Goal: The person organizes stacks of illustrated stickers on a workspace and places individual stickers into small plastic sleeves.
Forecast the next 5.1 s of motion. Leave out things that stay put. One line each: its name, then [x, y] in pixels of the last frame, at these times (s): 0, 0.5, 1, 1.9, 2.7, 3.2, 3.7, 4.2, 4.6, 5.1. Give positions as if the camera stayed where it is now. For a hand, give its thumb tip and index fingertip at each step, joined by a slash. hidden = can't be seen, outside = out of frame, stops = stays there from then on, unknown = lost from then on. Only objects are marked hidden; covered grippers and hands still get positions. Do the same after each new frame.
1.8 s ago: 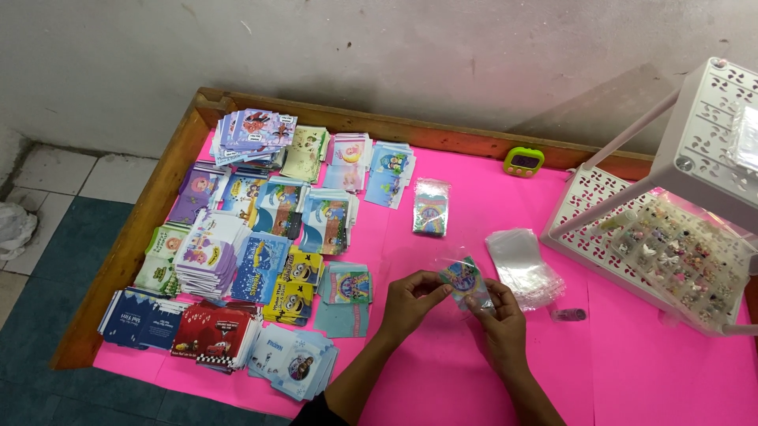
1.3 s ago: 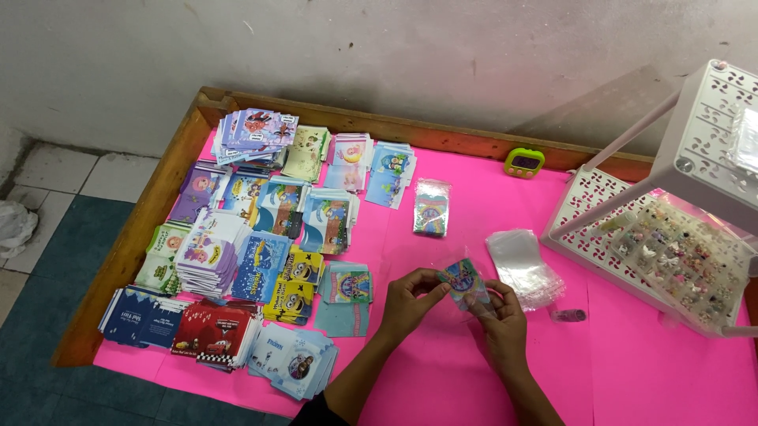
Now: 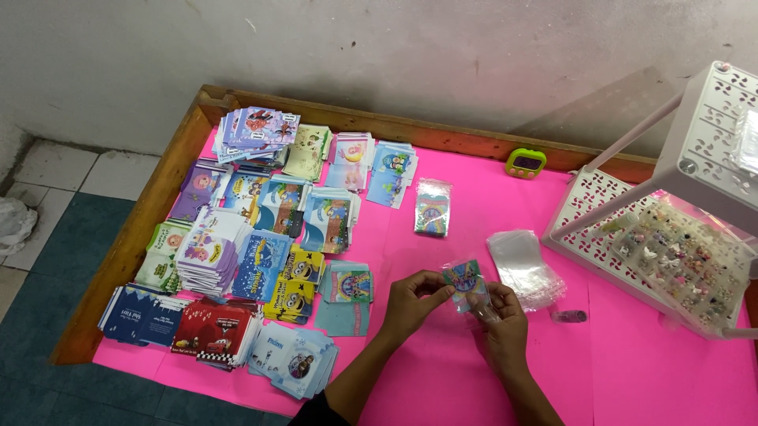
illustrated teal packet in clear sleeve: [467, 283] [468, 282] [468, 282] [467, 282] [455, 294] [462, 271] [453, 276] [462, 294] [448, 259] [448, 209]
left hand: [451, 290]/[449, 284] [451, 290]/[449, 285] [450, 289]/[451, 281] [450, 290]/[451, 285] [439, 280]/[439, 274] [460, 297]/[453, 289] [440, 276]/[439, 272] [449, 286]/[450, 284] [426, 266]/[415, 248] [425, 268]/[425, 258]
right hand: [471, 301]/[483, 288] [477, 301]/[488, 288] [474, 301]/[488, 287] [472, 300]/[486, 285] [465, 308]/[474, 285] [471, 299]/[471, 288] [465, 302]/[464, 299] [474, 297]/[474, 301] [454, 280]/[461, 275] [455, 223]/[466, 216]

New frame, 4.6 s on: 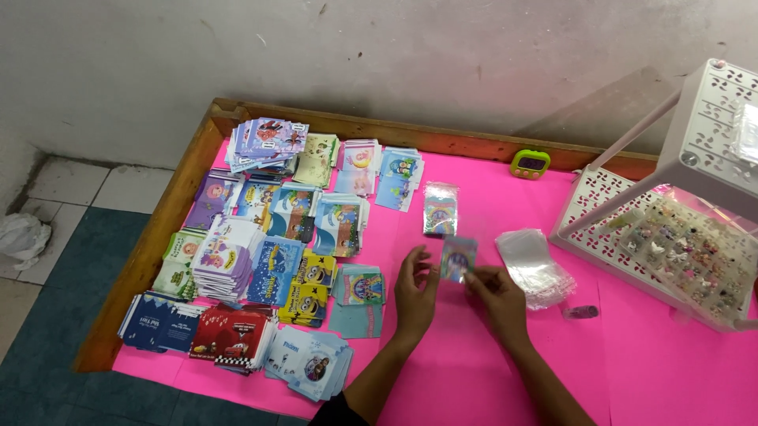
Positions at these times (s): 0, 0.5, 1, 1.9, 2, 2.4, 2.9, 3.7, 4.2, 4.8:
illustrated teal packet in clear sleeve: [457, 258] [455, 209] [435, 207] [438, 205] [438, 205] [438, 206] stops
left hand: [436, 265]/[424, 248] [435, 267]/[434, 258] [440, 269]/[440, 261] [438, 241]/[419, 216] [438, 242]/[421, 215] [429, 240]/[419, 215] [427, 237]/[418, 215] [427, 232]/[428, 225] [435, 227]/[420, 208] [435, 222]/[420, 204]
right hand: [463, 278]/[470, 274] [462, 223]/[473, 216] [446, 225]/[456, 223] [450, 234]/[460, 218] [447, 236]/[459, 217] [445, 235]/[457, 218] [445, 234]/[457, 220] [448, 233]/[455, 224] [455, 242]/[467, 206] [451, 245]/[464, 207]

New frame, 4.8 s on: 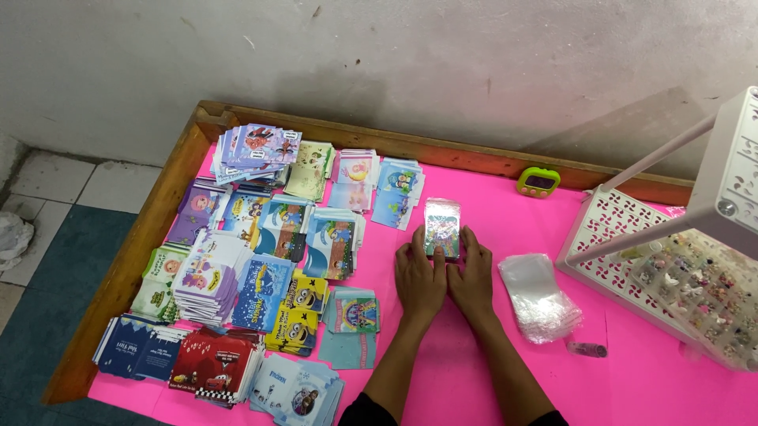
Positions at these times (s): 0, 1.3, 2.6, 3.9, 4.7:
teal illustrated card with white back: [351, 329] [351, 329] [354, 325] [463, 339] [450, 342]
small purple glue tape roller: [587, 349] [587, 349] [587, 349] [587, 349] [475, 327]
left hand: [437, 249]/[421, 227] [370, 327]/[389, 302] [353, 298]/[367, 273] [473, 367]/[479, 353] [457, 336]/[455, 315]
right hand: [453, 270]/[468, 229] [456, 337]/[457, 309] [450, 336]/[455, 310] [575, 363]/[649, 368] [466, 335]/[469, 314]

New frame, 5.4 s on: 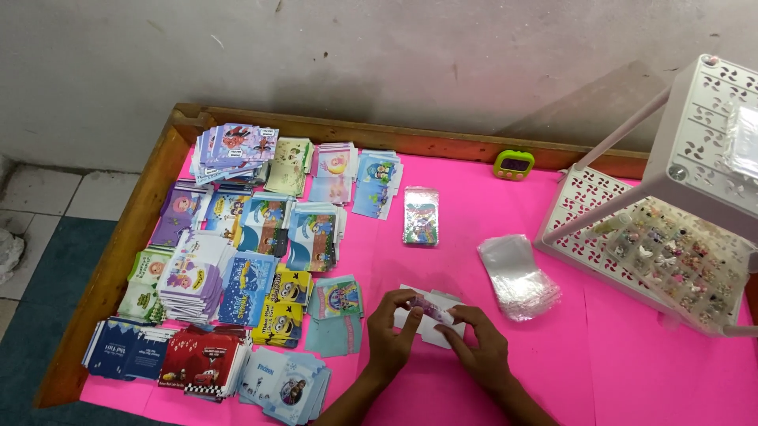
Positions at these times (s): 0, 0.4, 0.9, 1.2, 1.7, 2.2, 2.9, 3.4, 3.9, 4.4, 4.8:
left hand: [418, 308]/[417, 298] [423, 314]/[426, 303] [427, 317]/[432, 301] [431, 319]/[418, 289] [437, 323]/[423, 306] [429, 316]/[420, 307] stops
right hand: [442, 329]/[451, 313] [456, 328]/[445, 327] [447, 330]/[443, 317] [436, 333]/[438, 321] [438, 330]/[452, 326] [434, 333]/[434, 320] [432, 328]/[449, 326] [435, 331]/[446, 323] [452, 329]/[443, 326] [452, 328]/[443, 331] [444, 329]/[444, 321]

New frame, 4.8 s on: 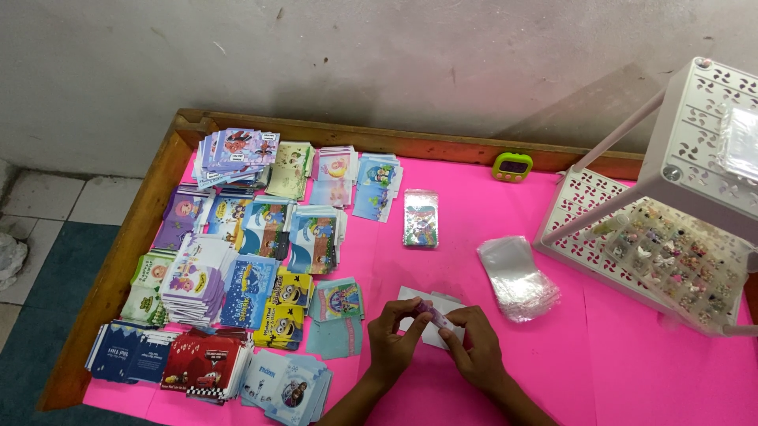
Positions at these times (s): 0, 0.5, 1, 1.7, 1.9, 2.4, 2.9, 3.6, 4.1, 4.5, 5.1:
small purple glue tape roller: [435, 315] [434, 316] [435, 317] [431, 315] [432, 317] [431, 316] [433, 318] [432, 319] [442, 320] [484, 314] [479, 340]
left hand: [429, 317]/[418, 303] [431, 318]/[420, 302] [433, 320]/[420, 305] [427, 319]/[420, 307] [428, 319]/[414, 304] [426, 321]/[411, 304] [432, 323]/[421, 309] [433, 326]/[419, 310] [432, 325]/[428, 307] [434, 334]/[450, 313] [444, 333]/[435, 332]
right hand: [444, 330]/[444, 321] [440, 332]/[444, 323] [439, 333]/[439, 319] [432, 340]/[445, 316] [440, 331]/[436, 319] [436, 334]/[435, 307] [434, 337]/[440, 310] [439, 334]/[441, 305] [446, 333]/[460, 318] [493, 328]/[487, 305] [471, 344]/[478, 328]

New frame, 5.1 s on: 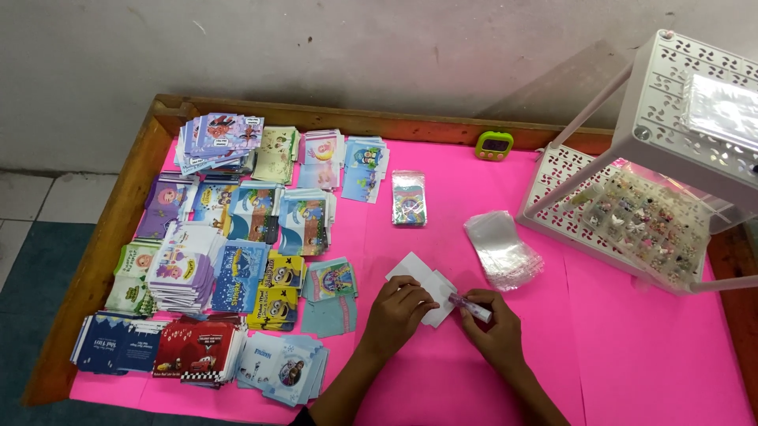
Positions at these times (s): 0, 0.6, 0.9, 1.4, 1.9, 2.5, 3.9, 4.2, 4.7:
small purple glue tape roller: [470, 308] [463, 291] [463, 307] [457, 306] [451, 311] [449, 321] [449, 301] [443, 299] [445, 307]
left hand: [437, 302]/[428, 301] [446, 316]/[419, 320] [458, 328]/[434, 298] [453, 310]/[439, 298] [445, 303]/[431, 312] [436, 303]/[430, 322] [437, 296]/[437, 289] [431, 291]/[432, 281] [442, 302]/[434, 297]
right hand: [463, 312]/[468, 297] [470, 279]/[460, 286] [466, 295]/[461, 301] [466, 291]/[453, 302] [462, 295]/[450, 311] [463, 310]/[451, 315] [446, 304]/[437, 293] [437, 306]/[434, 288] [432, 318]/[434, 304]

